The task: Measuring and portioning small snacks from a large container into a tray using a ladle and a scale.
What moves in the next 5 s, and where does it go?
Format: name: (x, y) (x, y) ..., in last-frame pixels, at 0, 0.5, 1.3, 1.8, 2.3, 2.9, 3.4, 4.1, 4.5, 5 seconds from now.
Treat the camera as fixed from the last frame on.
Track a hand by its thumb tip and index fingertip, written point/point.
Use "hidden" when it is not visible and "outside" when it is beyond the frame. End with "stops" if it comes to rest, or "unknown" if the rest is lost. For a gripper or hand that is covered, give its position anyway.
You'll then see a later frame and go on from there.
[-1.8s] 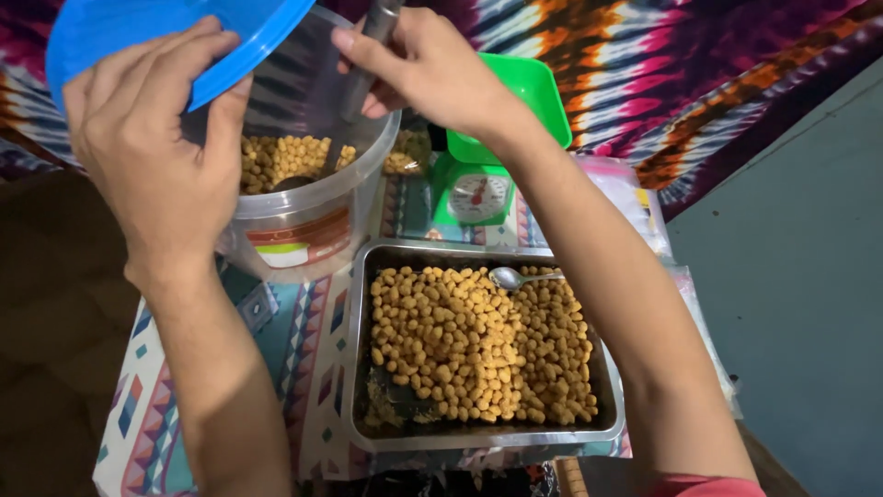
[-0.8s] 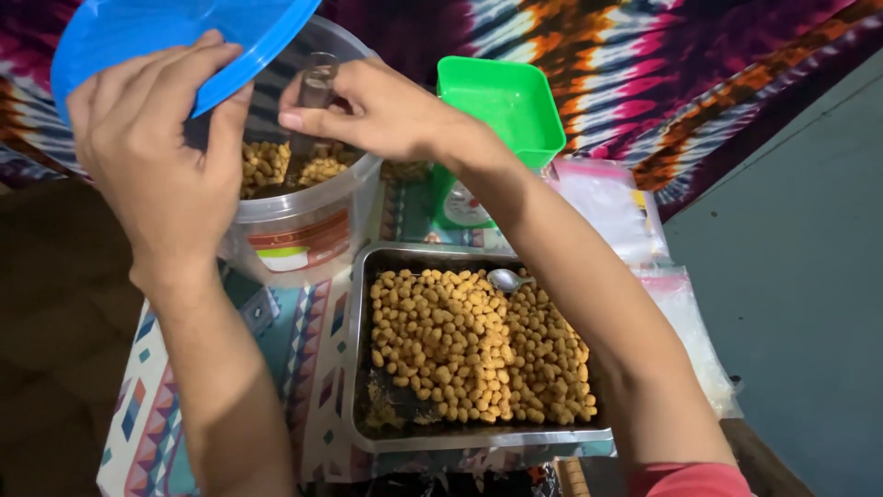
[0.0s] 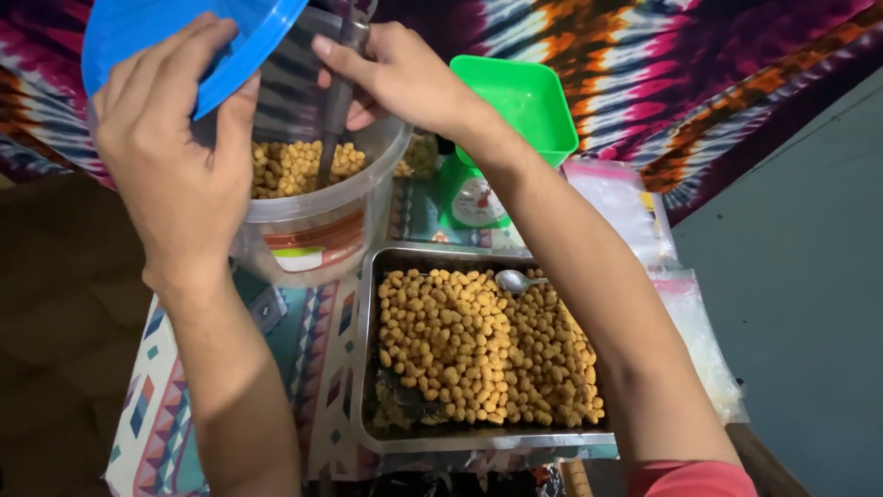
round blue plastic lid: (190, 25) (196, 29) (167, 24) (174, 21) (194, 34) (187, 32) (191, 32) (184, 14) (214, 24) (188, 17)
long metal ladle: (337, 110) (341, 123) (335, 111) (406, 88) (458, 68) (609, 38) (642, 94) (447, 134) (340, 118) (320, 150)
left hand: (250, 69)/(230, 30) (249, 70)/(212, 26) (219, 67)/(194, 21) (223, 61)/(202, 25) (264, 77)/(249, 59) (260, 71)/(244, 56) (260, 72)/(248, 59) (235, 58)/(223, 47) (256, 65)/(245, 56) (238, 58)/(219, 47)
right hand: (316, 46)/(324, 87) (301, 52)/(329, 131) (376, 46)/(347, 85) (486, 23)/(439, 55) outside/(533, 23) outside (714, 89)/(673, 94) (497, 190)/(499, 127) (327, 127)/(336, 106) (292, 173)/(304, 165)

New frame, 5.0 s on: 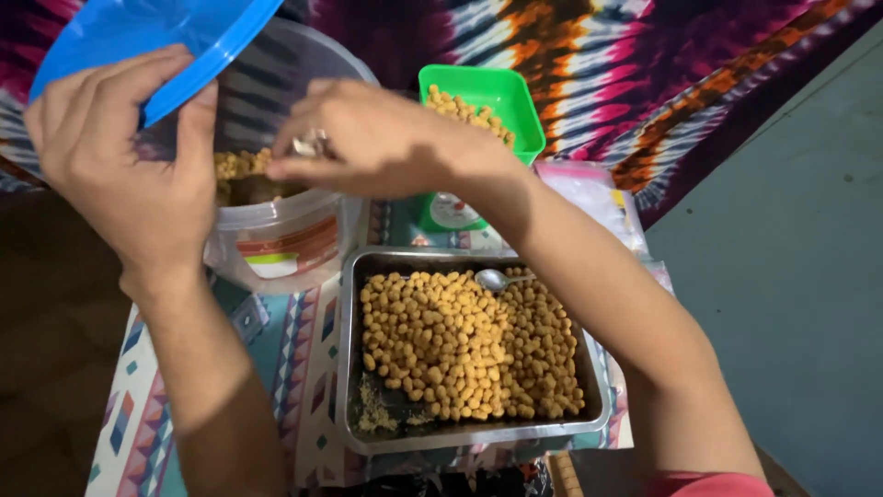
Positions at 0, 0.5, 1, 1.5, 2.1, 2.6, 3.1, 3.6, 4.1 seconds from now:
round blue plastic lid: (159, 34) (170, 44) (187, 42) (191, 37) (195, 33) (214, 54) (174, 36) (175, 47) (174, 44)
long metal ladle: (294, 159) (315, 146) (325, 140) (318, 131) (328, 125) (386, 114) (436, 73) (509, 105) (585, 138)
left hand: (209, 72)/(190, 62) (225, 88)/(206, 65) (236, 79)/(216, 63) (229, 84)/(221, 65) (223, 84)/(218, 69) (253, 105)/(242, 91) (227, 91)/(213, 76) (233, 96)/(226, 84) (237, 96)/(229, 86)
right hand: (267, 181)/(279, 174) (284, 152)/(306, 166) (314, 86)/(321, 129) (314, 81)/(301, 117) (359, 66)/(328, 96) (450, 56)/(417, 76) outside/(536, 9) unknown

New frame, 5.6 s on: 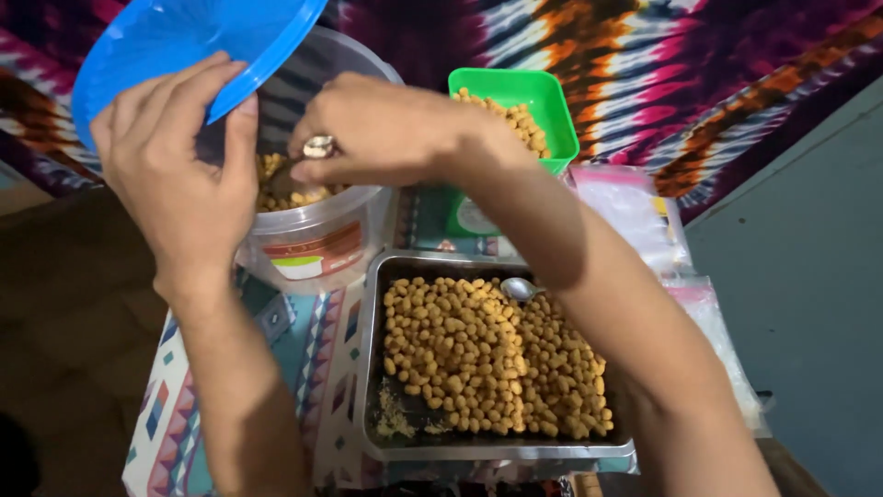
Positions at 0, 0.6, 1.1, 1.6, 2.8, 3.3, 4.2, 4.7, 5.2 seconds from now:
round blue plastic lid: (200, 48) (196, 53) (193, 47) (185, 52) (202, 45) (204, 49) (211, 56) (187, 68) (192, 64)
long metal ladle: (306, 159) (329, 146) (329, 135) (331, 155) (334, 153) (339, 156) (349, 147) (346, 129) (387, 125)
left hand: (247, 94)/(244, 71) (258, 98)/(261, 77) (251, 91)/(253, 74) (244, 87)/(243, 69) (254, 89)/(248, 71) (258, 90)/(250, 72) (269, 103)/(262, 92) (268, 100)/(246, 107) (271, 103)/(250, 102)
right hand: (294, 179)/(301, 168) (323, 147)/(318, 170) (313, 126)/(317, 149) (314, 152)/(310, 163) (320, 122)/(329, 163) (311, 118)/(329, 163) (339, 102)/(345, 146) (351, 68)/(343, 114) (423, 46)/(409, 90)

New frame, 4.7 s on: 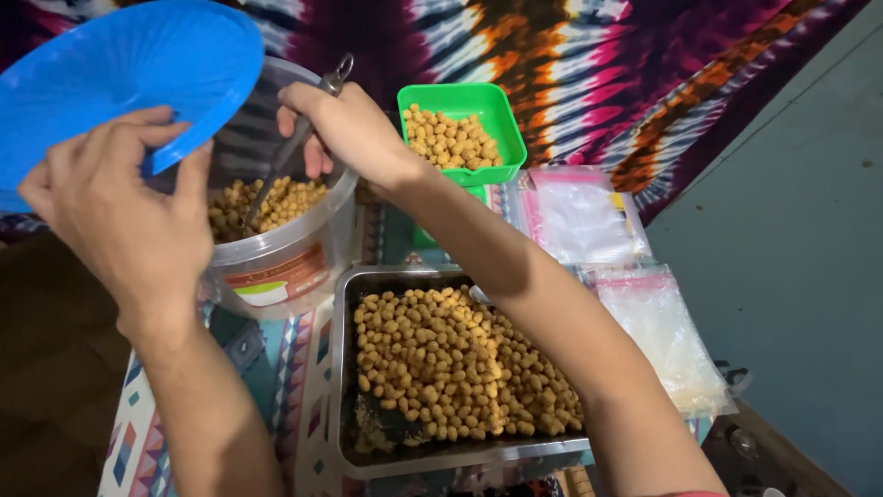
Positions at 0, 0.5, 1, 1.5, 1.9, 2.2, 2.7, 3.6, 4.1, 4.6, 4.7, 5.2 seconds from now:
round blue plastic lid: (119, 105) (124, 101) (114, 100) (171, 93) (154, 91) (140, 98) (115, 89) (115, 84) (134, 95) (131, 103) (127, 102) (109, 97)
long metal ladle: (287, 152) (328, 145) (370, 120) (481, 89) (591, 90) (551, 135) (428, 133) (278, 190) (287, 173) (281, 142) (286, 142) (331, 104)
left hand: (206, 129)/(184, 138) (210, 132)/(189, 133) (194, 129)/(180, 125) (214, 133)/(205, 126) (211, 137)/(203, 130) (216, 127)/(203, 132) (169, 115)/(153, 110) (173, 116)/(155, 105) (193, 121)/(181, 110) (198, 126)/(187, 114) (188, 122)/(174, 111) (174, 124)/(151, 86)
right hand: (285, 94)/(283, 138) (355, 68)/(346, 110) (440, 20)/(429, 65) (606, 20)/(594, 36) (687, 36)/(650, 74) (588, 192)/(571, 181) (514, 210)/(486, 185) (257, 195)/(283, 214) (264, 143)/(273, 171) (284, 89)/(283, 127) (313, 84)/(299, 119) (394, 38)/(366, 68)

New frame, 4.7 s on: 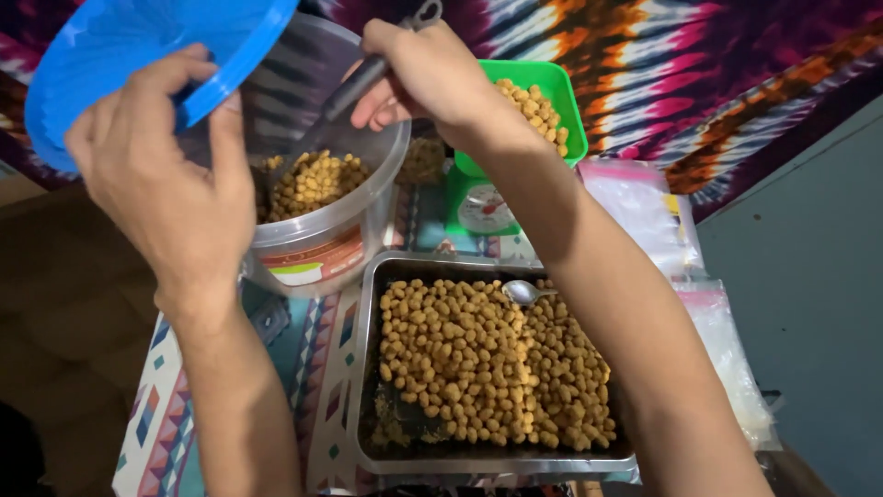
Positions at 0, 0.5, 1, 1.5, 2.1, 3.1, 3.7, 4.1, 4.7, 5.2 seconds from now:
round blue plastic lid: (163, 55) (144, 48) (150, 46) (169, 44) (188, 44) (198, 63) (201, 61) (199, 63) (205, 67) (208, 68)
long metal ladle: (331, 113) (386, 74) (463, 34) (690, 37) (648, 134) (376, 149) stops
square green scale bowl: (517, 116) (517, 116) (517, 116) (517, 116) (517, 116) (517, 116) (520, 120) (521, 113) (535, 230) (518, 270)
left hand: (229, 84)/(214, 70) (213, 85)/(190, 38) (224, 83)/(220, 53) (246, 92)/(243, 66) (245, 81)/(242, 74) (276, 122)/(282, 109) (281, 128)/(285, 112) (279, 123)/(281, 106) stops
right hand: (367, 48)/(348, 87) outside/(430, 34) outside outside (694, 251)/(679, 219) (454, 90)/(456, 84) (589, 112)/(544, 142) (582, 114)/(549, 125) (603, 228)/(562, 221) (577, 271)/(546, 256)

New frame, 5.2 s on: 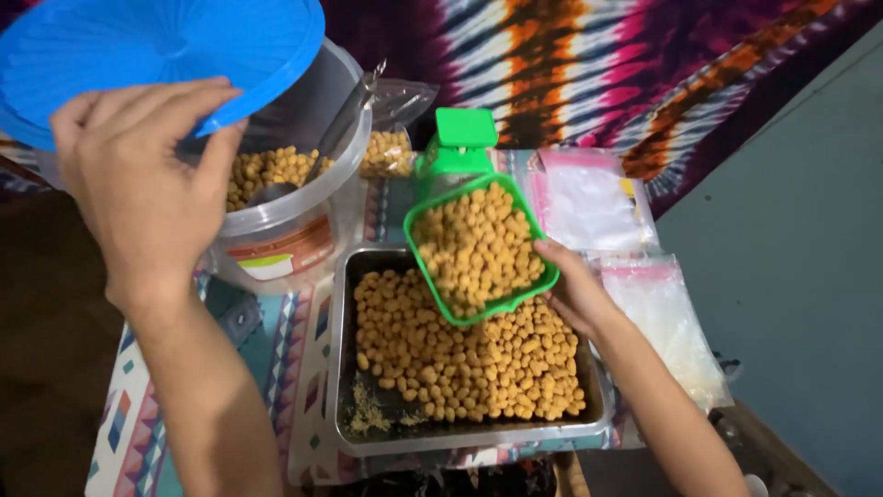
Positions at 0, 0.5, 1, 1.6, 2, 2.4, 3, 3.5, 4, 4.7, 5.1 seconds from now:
round blue plastic lid: (160, 55) (144, 43) (154, 50) (155, 49) (153, 50) (154, 52) (157, 48) (153, 49) (151, 50) stops
square green scale bowl: (480, 248) (493, 269) (499, 293) (469, 334) (459, 355) (473, 302) (418, 322) (441, 296) (502, 180) (474, 95) (480, 102)
right hand: (534, 246)/(508, 236) (536, 266)/(527, 233) (515, 328)/(525, 267) (518, 378)/(499, 320) (534, 416)/(498, 337) (516, 343)/(516, 277) (444, 372)/(407, 320) (489, 340)/(470, 283) (574, 195)/(562, 158) (524, 96)/(509, 115) (525, 121)/(521, 126)

